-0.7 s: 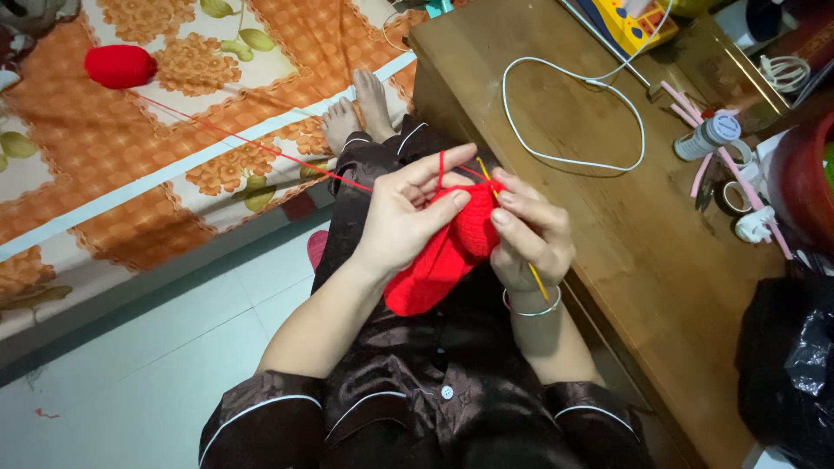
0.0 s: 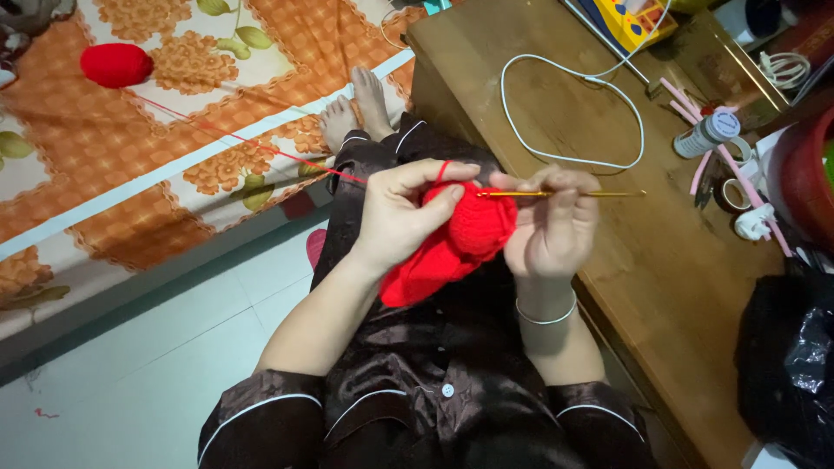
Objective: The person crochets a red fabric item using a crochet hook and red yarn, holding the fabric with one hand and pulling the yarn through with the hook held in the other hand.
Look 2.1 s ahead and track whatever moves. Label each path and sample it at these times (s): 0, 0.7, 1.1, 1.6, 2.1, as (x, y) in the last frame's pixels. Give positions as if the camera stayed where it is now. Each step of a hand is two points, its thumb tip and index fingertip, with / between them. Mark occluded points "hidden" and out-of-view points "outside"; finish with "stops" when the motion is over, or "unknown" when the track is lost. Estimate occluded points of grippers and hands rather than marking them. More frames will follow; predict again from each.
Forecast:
gold crochet hook: (560, 194) (555, 205) (552, 208) (526, 168) (527, 197)
left hand: (462, 191)/(470, 168) (436, 205)/(445, 208) (468, 205)/(470, 152) (471, 191)/(465, 149) (421, 172)/(435, 156)
right hand: (568, 195)/(550, 186) (540, 194)/(531, 192) (537, 198)/(532, 195) (533, 172)/(529, 156) (528, 196)/(523, 191)

